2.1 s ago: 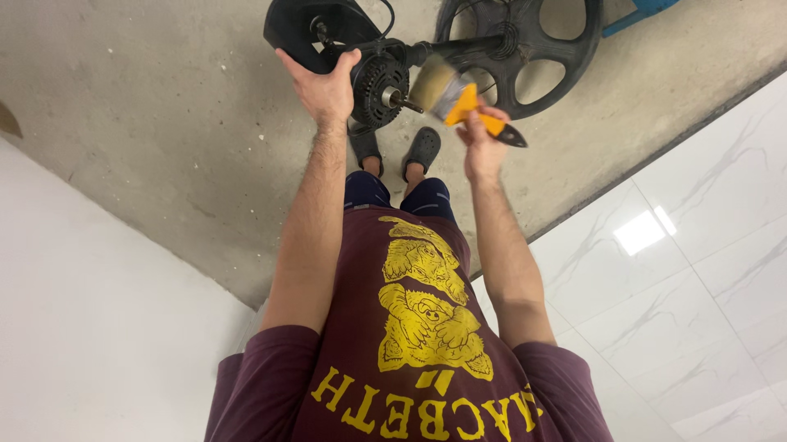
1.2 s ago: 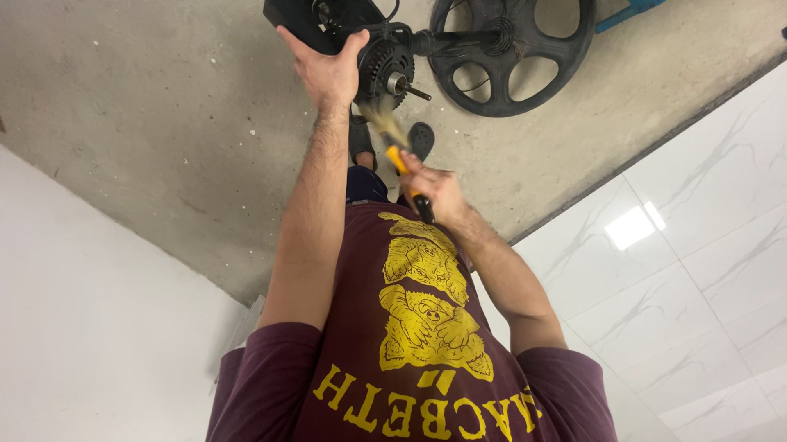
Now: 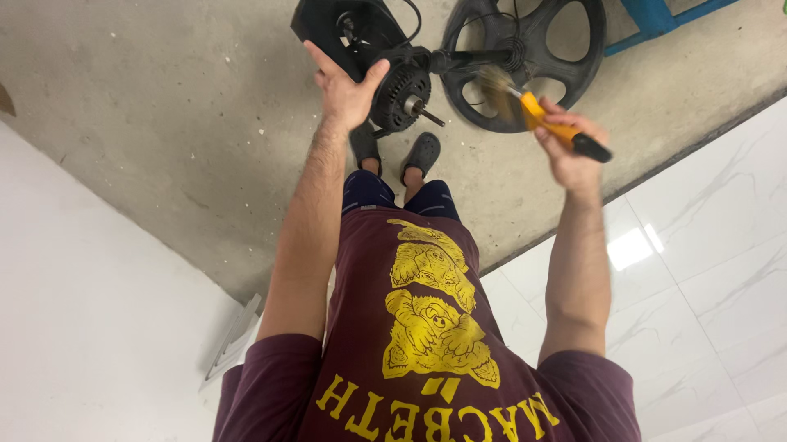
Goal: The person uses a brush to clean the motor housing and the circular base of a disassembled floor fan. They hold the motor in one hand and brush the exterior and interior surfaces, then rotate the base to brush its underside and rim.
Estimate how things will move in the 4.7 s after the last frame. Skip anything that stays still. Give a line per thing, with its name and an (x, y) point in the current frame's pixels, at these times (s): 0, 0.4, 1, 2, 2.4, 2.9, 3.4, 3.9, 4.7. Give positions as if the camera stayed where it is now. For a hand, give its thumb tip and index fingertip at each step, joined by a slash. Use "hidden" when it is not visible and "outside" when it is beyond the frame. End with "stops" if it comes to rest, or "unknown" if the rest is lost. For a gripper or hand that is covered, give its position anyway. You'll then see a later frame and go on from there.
black floor fan stand with motor and round base: (443, 60) (448, 75) (457, 66) (491, 70) (485, 81) (445, 104) (463, 125) (458, 139) (544, 162)
paintbrush with orange and black handle: (535, 112) (509, 90) (436, 176) (500, 157) (487, 143) (522, 191) (462, 175) (465, 164) (489, 188)
left hand: (386, 68)/(306, 47) (402, 96)/(325, 66) (416, 58)/(331, 34) (425, 55)/(341, 32) (397, 83)/(324, 61) (324, 130)/(288, 126) (362, 193)/(331, 158) (316, 228)/(293, 195) (280, 163)/(274, 165)
right hand: (533, 132)/(539, 122) (513, 101)/(507, 89) (450, 178)/(461, 169) (497, 175)/(505, 168) (506, 156)/(518, 150) (519, 182)/(517, 173) (472, 130)/(468, 138) (476, 123)/(472, 129) (515, 159)/(513, 162)

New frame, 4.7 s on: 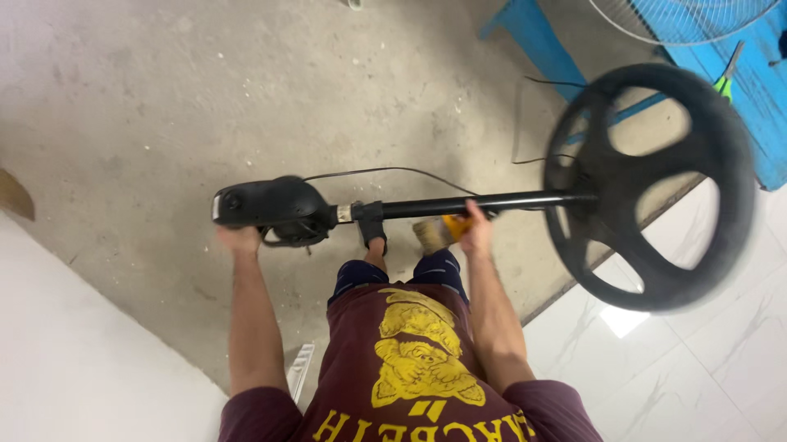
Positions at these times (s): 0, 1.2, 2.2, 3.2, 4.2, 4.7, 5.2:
black floor fan stand with motor and round base: (498, 201) (594, 186) (551, 283) (556, 224) (568, 218) (584, 239) (575, 218)
paintbrush with orange and black handle: (451, 227) (533, 211) (456, 246) hidden (469, 322) (613, 407) (660, 312)
left hand: (249, 202)/(243, 203) (245, 182)/(235, 171) (394, 318)/(442, 254) (458, 209)/(483, 188) (439, 202)/(459, 192) (465, 203)/(477, 230) (471, 207)/(482, 197)
right hand: (473, 200)/(472, 202) (573, 176)/(574, 175) (479, 234)/(484, 232) (461, 268)/(463, 261) (464, 314)/(468, 318) (609, 418)/(619, 423) (667, 310)/(661, 314)

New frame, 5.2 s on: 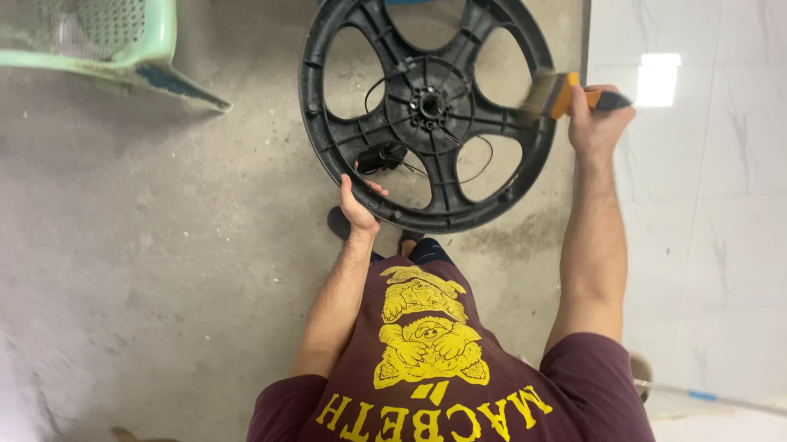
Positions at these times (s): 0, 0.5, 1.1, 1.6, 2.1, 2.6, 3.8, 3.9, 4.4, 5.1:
black floor fan stand with motor and round base: (429, 107) (430, 105) (442, 111) (444, 123) (426, 113) (439, 111) (456, 167) (462, 167) (448, 144) (433, 127)
paintbrush with orange and black handle: (568, 96) (532, 53) (497, 57) (534, 52) (602, 131) (549, 192) (402, 112) (411, 128) (477, 102) (489, 223)
left hand: (342, 178)/(358, 162) (339, 187)/(357, 170) (348, 185)/(374, 184) (343, 191)/(372, 195) (331, 187)/(351, 173) (345, 185)/(368, 172) (356, 210)/(392, 195) (360, 207)/(395, 193) (341, 202)/(378, 190) (323, 196)/(364, 190)
right hand: (568, 89)/(573, 95) (514, 79)/(522, 76) (502, 63)/(503, 64) (547, 69)/(547, 62) (595, 129)/(597, 132) (562, 183)/(565, 188) (404, 110)/(413, 107) (417, 128)/(423, 127) (487, 118)/(496, 108) (497, 217)/(501, 210)

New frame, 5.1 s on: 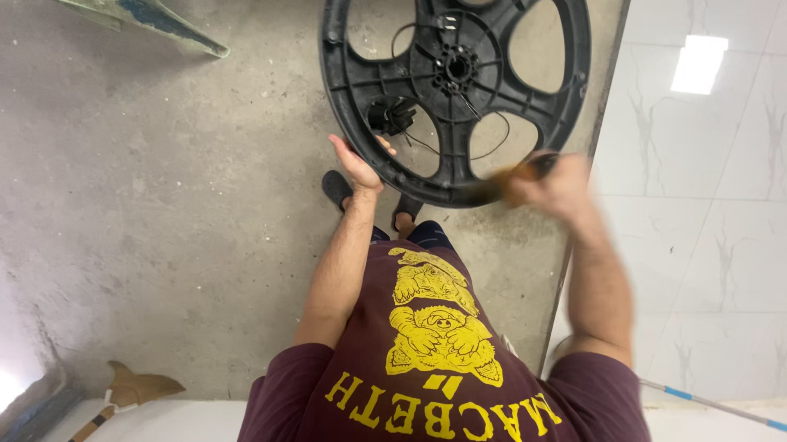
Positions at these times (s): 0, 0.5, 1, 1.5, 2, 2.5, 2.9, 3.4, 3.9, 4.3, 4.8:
black floor fan stand with motor and round base: (456, 70) (440, 59) (438, 69) (449, 75) (454, 76) (450, 77) (447, 83) stops
paintbrush with orange and black handle: (507, 182) (638, 119) (677, 80) (658, 50) (701, 69) (647, 87) (660, 103) (589, 119) (581, 150) (609, 177) (699, 67)
left hand: (328, 139)/(373, 137) (315, 142)/(357, 140) (310, 152)/(355, 153) (323, 149)/(365, 152) (327, 145)/(367, 149) (322, 147)/(363, 151) (318, 151)/(358, 154) (312, 150)/(353, 152) (302, 142)/(340, 123) (303, 142)/(339, 128) (305, 149)/(342, 128)
right hand: (516, 175)/(520, 168) (622, 137)/(628, 138) (656, 99)/(659, 97) (634, 72)/(640, 67) (669, 88)/(667, 88) (639, 99)/(640, 97) (662, 106)/(666, 106) (610, 111)/(623, 109) (585, 134)/(592, 137) (617, 157)/(619, 154) (681, 82)/(691, 80)

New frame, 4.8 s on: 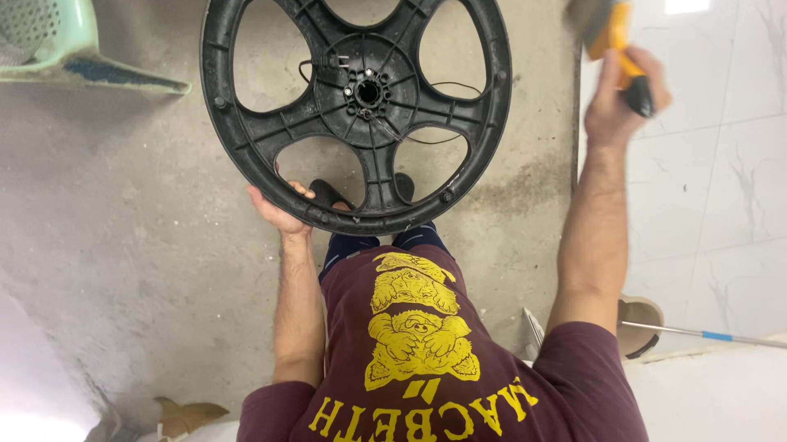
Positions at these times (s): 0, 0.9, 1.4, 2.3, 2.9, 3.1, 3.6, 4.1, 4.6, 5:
black floor fan stand with motor and round base: (368, 92) (384, 107) (412, 96) (397, 122) (378, 107) (368, 97) (380, 92) (367, 85) (367, 92) (377, 93)
paintbrush with orange and black handle: (612, 37) (563, 109) (420, 133) (310, 118) (414, 113) (405, 94) (375, 191) (479, 151) (544, 160) (426, 229)
left hand: (244, 192)/(279, 161) (255, 191)/(299, 188) (298, 182)/(334, 181) (293, 191)/(330, 187) (277, 187)/(316, 183) (276, 186)/(311, 180) (277, 185)/(316, 178) (272, 179)/(309, 172) (269, 183)/(307, 178) (274, 180)/(309, 175)
right hand: (598, 55)/(607, 52) (559, 86)/(563, 95) (434, 133)/(439, 127) (325, 96)/(328, 86) (421, 119)/(427, 116) (424, 103)/(431, 96) (400, 199)/(399, 191) (482, 171)/(489, 170) (534, 173)/(537, 167) (429, 232)/(434, 226)

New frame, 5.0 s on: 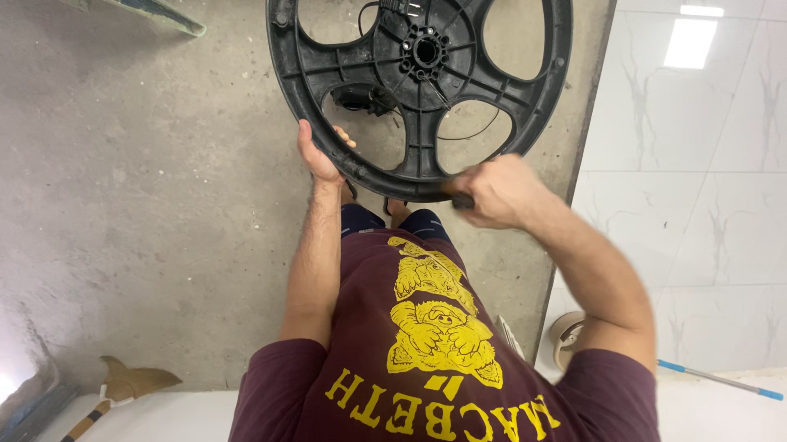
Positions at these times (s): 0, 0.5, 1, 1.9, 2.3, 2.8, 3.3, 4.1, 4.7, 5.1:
black floor fan stand with motor and round base: (424, 53) (421, 47) (432, 51) (440, 41) (439, 45) (450, 61) (462, 50) (465, 56) (473, 62) (466, 57)
paintbrush with orange and black handle: (460, 196) (485, 167) (517, 164) (675, 27) (620, 21) outside outside (497, 1) outside outside
left hand: (298, 125)/(334, 129) (298, 121)/(330, 123) (302, 120)/(338, 125) (307, 115)/(345, 123) (302, 112)/(342, 122) (313, 119)/(351, 126) (327, 110)/(360, 120) (333, 113)/(368, 122) (344, 110)/(380, 116) (339, 103)/(380, 98)
right hand: (463, 200)/(470, 195) (492, 189)/(487, 167) (546, 154)/(547, 145) (677, 34)/(678, 30) (635, 11)/(646, 4) outside outside (496, 29)/(498, 17) outside outside

